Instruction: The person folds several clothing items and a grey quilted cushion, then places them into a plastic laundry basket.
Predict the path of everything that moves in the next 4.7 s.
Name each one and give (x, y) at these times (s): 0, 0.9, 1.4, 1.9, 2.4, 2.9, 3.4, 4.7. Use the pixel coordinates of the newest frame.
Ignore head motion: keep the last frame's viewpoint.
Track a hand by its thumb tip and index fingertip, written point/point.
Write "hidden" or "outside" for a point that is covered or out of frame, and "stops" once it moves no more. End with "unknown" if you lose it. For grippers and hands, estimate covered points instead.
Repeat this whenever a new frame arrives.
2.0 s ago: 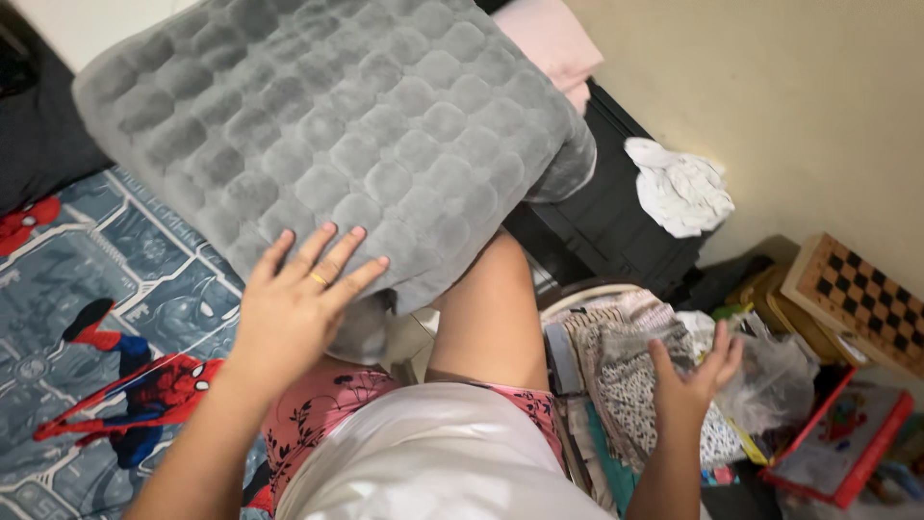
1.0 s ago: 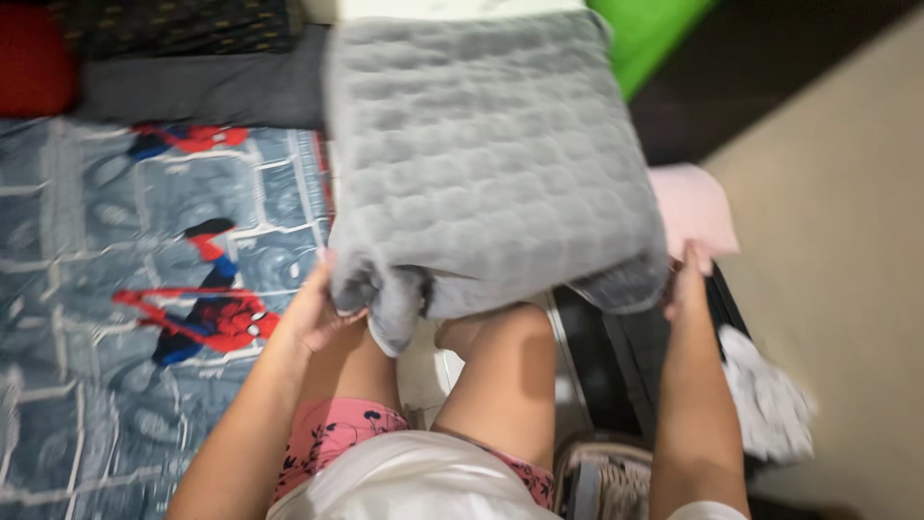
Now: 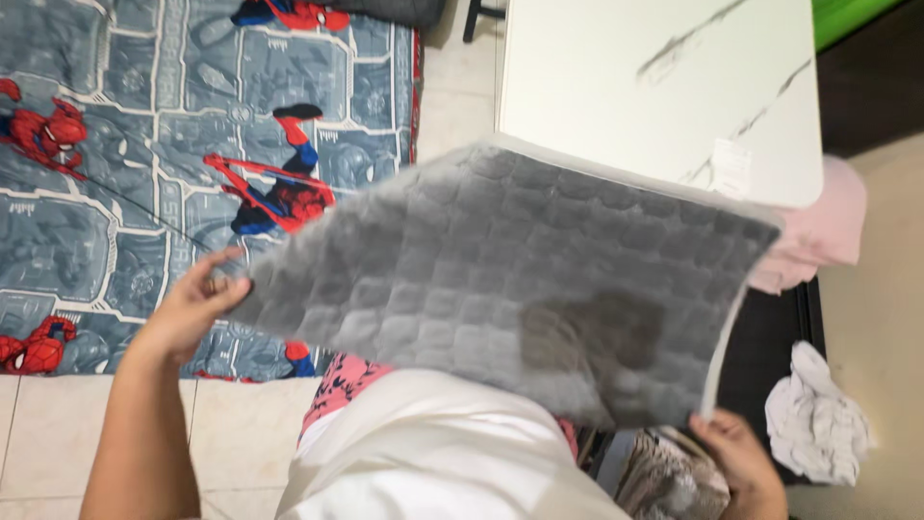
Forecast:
grey quilted cushion: (520, 282) (481, 311) (529, 239) (565, 275) (275, 189) (351, 320) (356, 304) (389, 288)
left hand: (241, 282)/(239, 248) (293, 312)/(286, 276) (637, 318)/(769, 294) (414, 490)/(371, 371) outside (262, 478)/(286, 429) (412, 327)/(406, 287) (296, 285)/(287, 268)
right hand: (695, 414)/(690, 409) (694, 452)/(703, 391) (684, 329)/(747, 236) (757, 235)/(801, 195) (544, 91)/outside (503, 407)/(490, 379) (451, 281)/(461, 255) (490, 270)/(482, 262)

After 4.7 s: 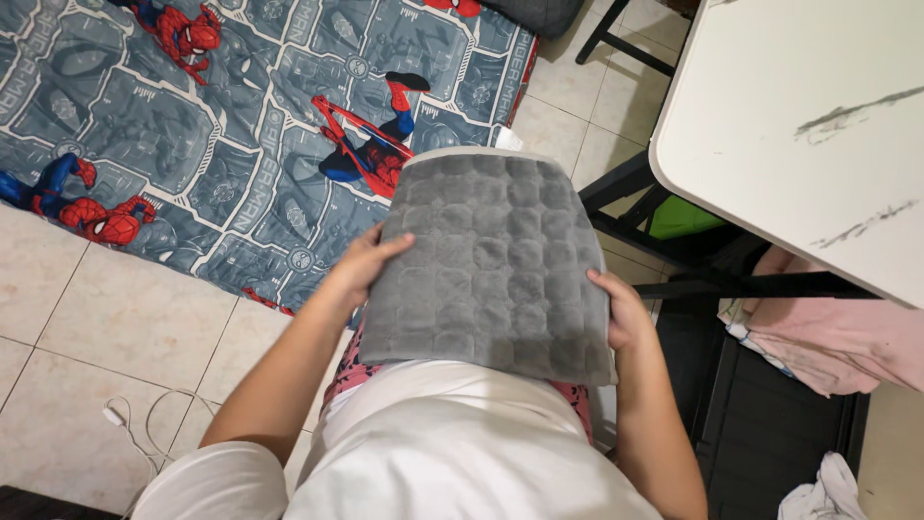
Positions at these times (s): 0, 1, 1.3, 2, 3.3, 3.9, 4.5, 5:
grey quilted cushion: (488, 263) (466, 288) (474, 293) (479, 295) (583, 352) outside outside outside
left hand: (410, 238)/(396, 220) (352, 277)/(351, 267) (363, 267)/(339, 257) (448, 264)/(432, 222) (566, 284)/(566, 254) outside outside outside
right hand: (590, 271)/(577, 262) (576, 286)/(565, 281) (573, 290)/(591, 275) (504, 286)/(526, 239) (735, 440)/(771, 406) outside outside outside

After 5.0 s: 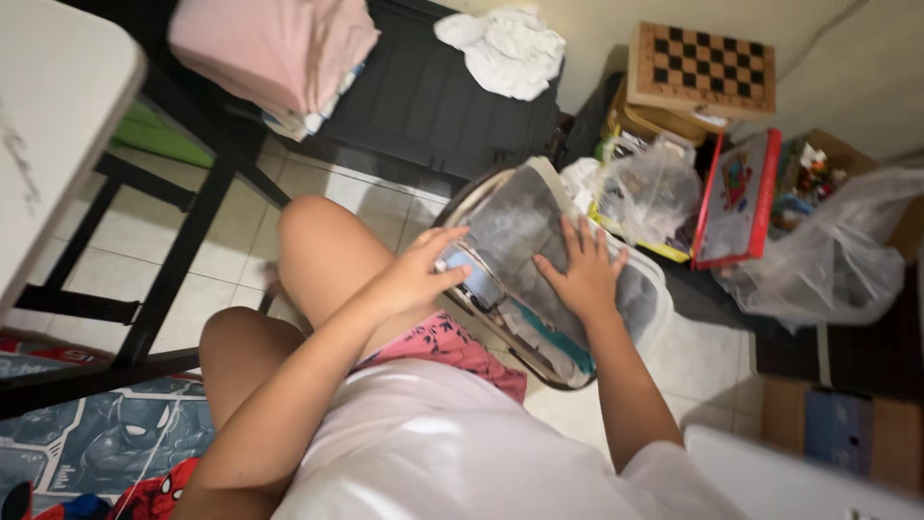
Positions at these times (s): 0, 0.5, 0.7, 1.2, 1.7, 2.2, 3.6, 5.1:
grey quilted cushion: (556, 260) (544, 269) (544, 269) (542, 264) (546, 268) (536, 272) (510, 271) (510, 271)
plastic laundry basket with brown handles: (534, 289) (534, 289) (536, 273) (534, 264) (532, 269) (522, 277) (516, 262) (496, 297)
left hand: (467, 271)/(467, 230) (417, 186)/(418, 202) (433, 201)/(444, 227) (458, 212)/(452, 224) (464, 223)/(444, 221) (496, 268)/(488, 251) (574, 329)/(609, 306) (460, 307)/(474, 253)
right hand: (535, 260)/(564, 216) (676, 335)/(659, 338) (622, 340)/(608, 333) (649, 304)/(675, 297) (476, 265)/(489, 217) (486, 264)/(506, 210) (556, 330)/(568, 319) (526, 252)/(536, 238)

